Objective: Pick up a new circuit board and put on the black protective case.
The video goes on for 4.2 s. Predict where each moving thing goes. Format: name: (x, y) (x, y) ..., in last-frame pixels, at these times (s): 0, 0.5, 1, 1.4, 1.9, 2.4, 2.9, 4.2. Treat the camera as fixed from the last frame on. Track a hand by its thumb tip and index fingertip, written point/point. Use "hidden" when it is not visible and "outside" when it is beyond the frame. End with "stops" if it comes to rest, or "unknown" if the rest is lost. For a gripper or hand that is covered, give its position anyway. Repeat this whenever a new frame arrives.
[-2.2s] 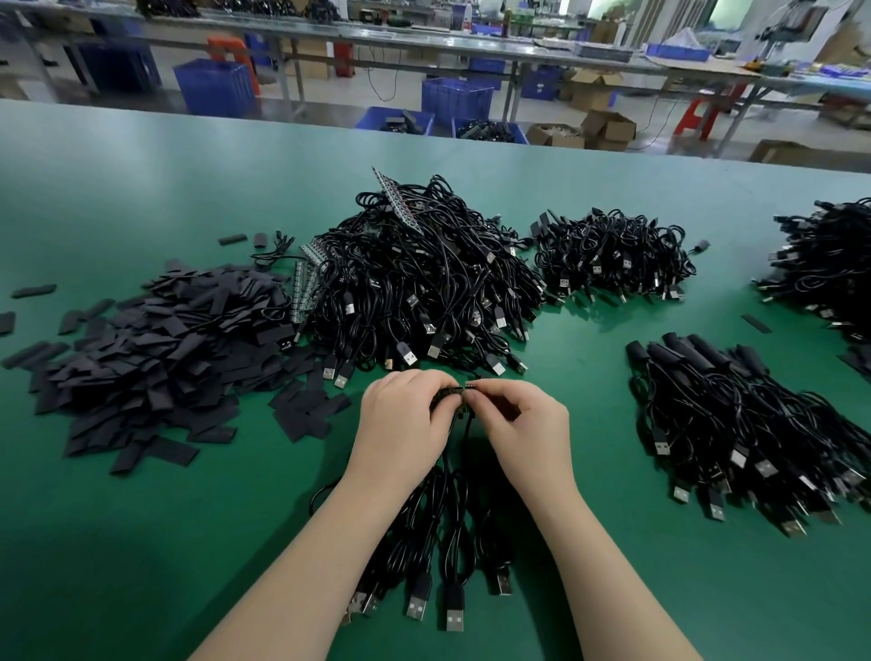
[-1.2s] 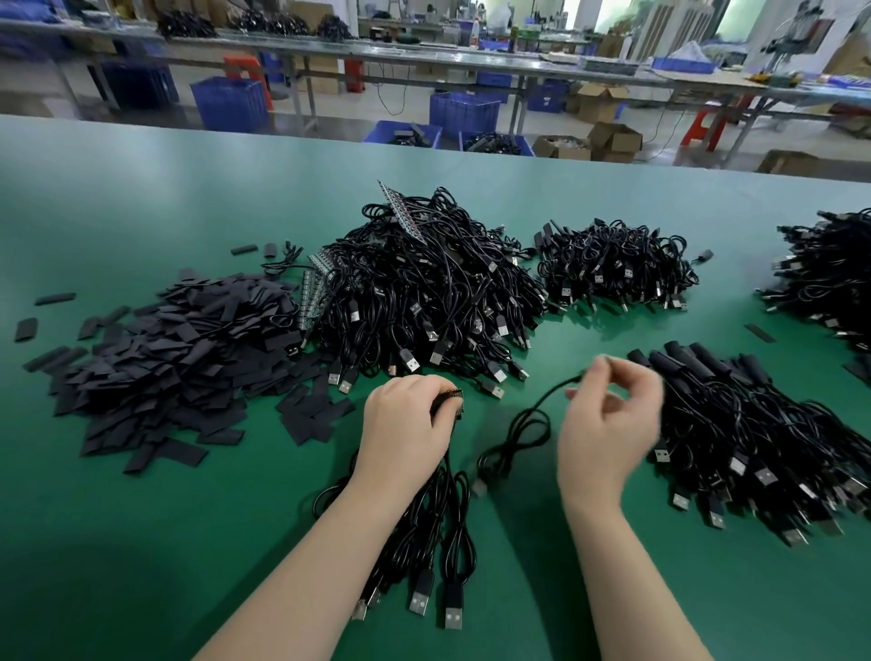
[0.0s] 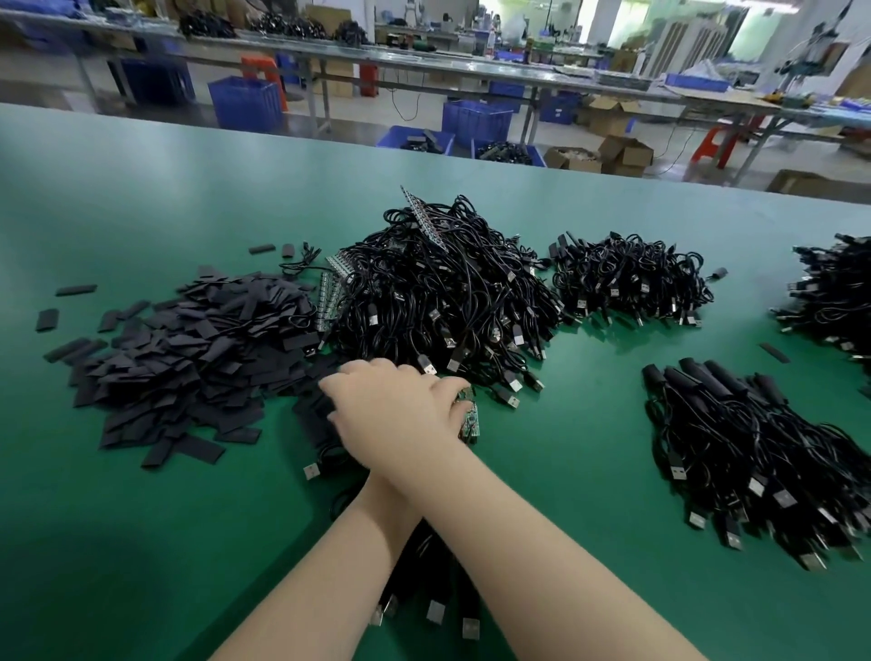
black protective sleeve: hidden hidden (515, 349) (503, 402) (493, 405) (500, 394) (493, 397) (488, 401)

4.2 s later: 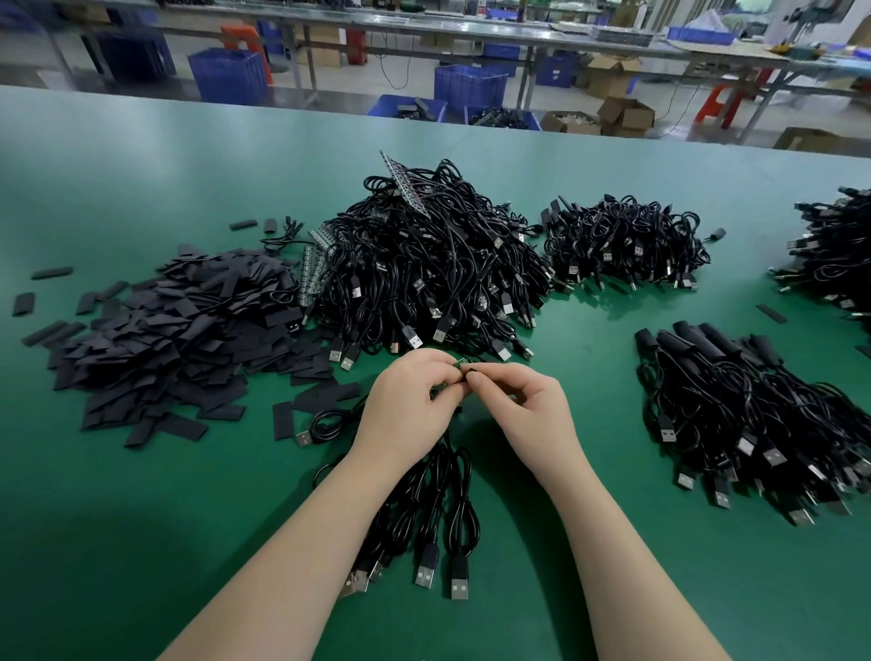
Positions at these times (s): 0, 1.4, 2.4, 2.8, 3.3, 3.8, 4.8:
black protective sleeve: (472, 369) (480, 370) (511, 353) (496, 359) (494, 360) stops
left hand: (464, 382)/(461, 395) (463, 385)/(473, 384) (462, 382)/(453, 382) (467, 382)/(474, 354) (468, 378)/(477, 353) (467, 379)/(479, 355) (470, 385)/(474, 343)
right hand: (468, 375)/(462, 366) (462, 380)/(472, 376) (495, 358)/(499, 358) (483, 364)/(490, 358) (483, 367)/(492, 363) (480, 368)/(488, 364) (473, 374)/(472, 362)

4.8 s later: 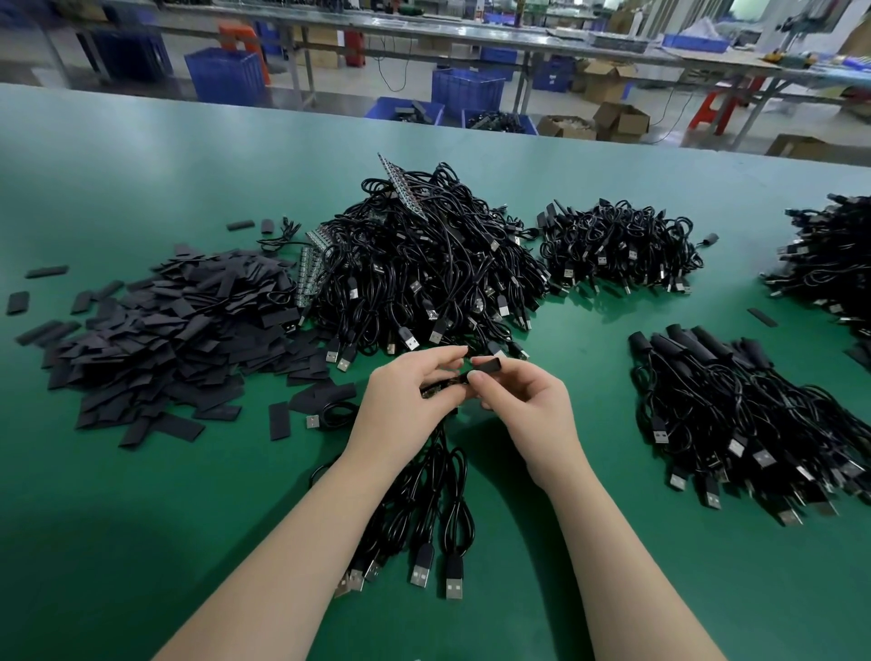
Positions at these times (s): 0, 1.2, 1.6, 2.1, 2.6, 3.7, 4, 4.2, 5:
left hand: (466, 387)/(470, 345) (462, 381)/(470, 360) (463, 381)/(468, 357) (465, 382)/(468, 369) (466, 379)/(469, 368) (471, 382)/(477, 349) (467, 384)/(473, 362) (462, 382)/(470, 365) (464, 378)/(468, 367)

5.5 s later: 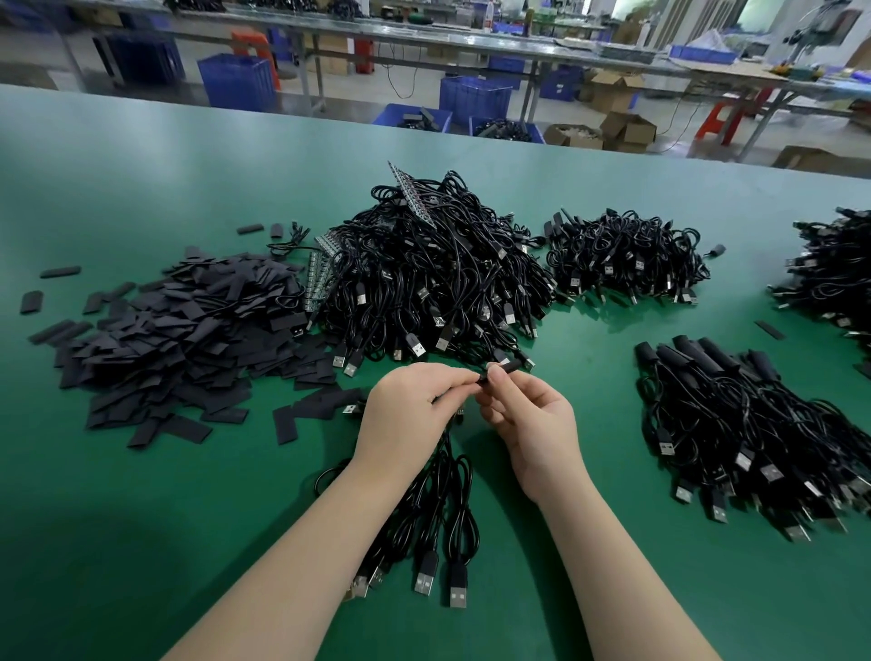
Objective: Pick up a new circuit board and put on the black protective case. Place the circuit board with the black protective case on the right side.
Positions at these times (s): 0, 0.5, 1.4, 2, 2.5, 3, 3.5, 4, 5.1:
black USB cable with circuit board: (358, 409) (361, 408) (359, 410) (359, 410) (358, 412) (448, 393) (777, 382) hidden hidden
black USB cable with circuit board: (460, 522) (461, 522) (461, 523) (461, 522) (461, 522) (461, 523) (460, 522) (461, 524) (465, 541)
black protective sleeve: (504, 368) (505, 367) (492, 364) (494, 362) (492, 363) (519, 369) (760, 289) hidden hidden
left hand: (472, 384)/(478, 372) (471, 381)/(488, 361) (467, 380)/(477, 366) (470, 384)/(478, 366) (453, 384)/(476, 355) (469, 387)/(481, 348) (434, 361)/(448, 329) (423, 378)/(441, 348) (461, 394)/(451, 356)
right hand: (489, 373)/(482, 385) (488, 372)/(481, 386) (482, 372)/(495, 347) (485, 369)/(505, 334) (464, 377)/(459, 384) (474, 376)/(465, 375) (781, 322)/(770, 323) (462, 384)/(473, 395) (465, 390)/(468, 391)

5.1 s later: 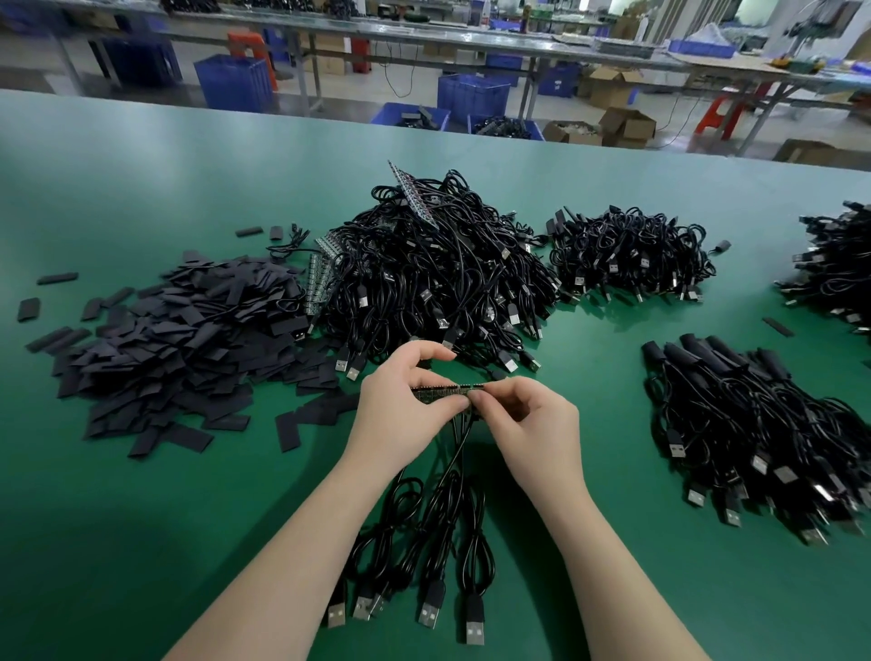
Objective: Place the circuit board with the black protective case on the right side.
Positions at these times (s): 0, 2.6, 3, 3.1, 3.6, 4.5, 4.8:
bunch of USB cables on circuit board strip: (415, 532) hidden hidden hidden (453, 517) stops
black USB cable with circuit board: (474, 549) hidden hidden hidden (345, 420) stops
black protective sleeve: hidden hidden hidden hidden (510, 328) (505, 387) (502, 379)
right hand: (471, 394)/(474, 395) (291, 382)/(279, 378) (327, 392)/(305, 382) (329, 397)/(308, 379) (493, 333)/(505, 303) (494, 390)/(494, 373) (487, 391)/(489, 368)

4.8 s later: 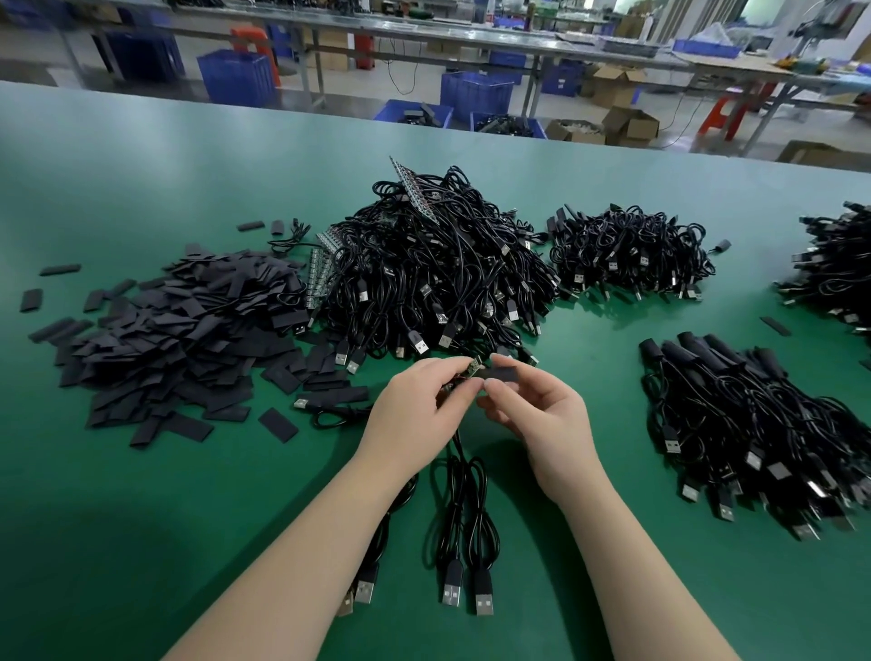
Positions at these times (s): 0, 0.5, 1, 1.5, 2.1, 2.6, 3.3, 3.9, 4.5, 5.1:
black USB cable with circuit board: (343, 416) (342, 416) (342, 413) (342, 414) (345, 412) (344, 412) (345, 411) (346, 409) (362, 383) (360, 380)
black protective sleeve: (499, 373) (499, 373) (525, 360) (512, 368) (511, 371) (508, 370) stops
left hand: (476, 376)/(477, 363) (474, 376)/(480, 385) (479, 382)/(477, 351) (480, 388)/(484, 370) (483, 392)/(487, 373) (485, 393)/(488, 373) (490, 397)/(492, 364) (489, 389)/(480, 368) (479, 386)/(483, 363) (474, 387)/(479, 372)
right hand: (485, 385)/(487, 362) (484, 381)/(483, 363) (523, 365)/(519, 348) (506, 374)/(505, 353) (509, 379)/(506, 353) (503, 379)/(502, 354) (496, 382)/(500, 351) (491, 380)/(490, 366) (493, 376)/(489, 364) (492, 375)/(494, 358)

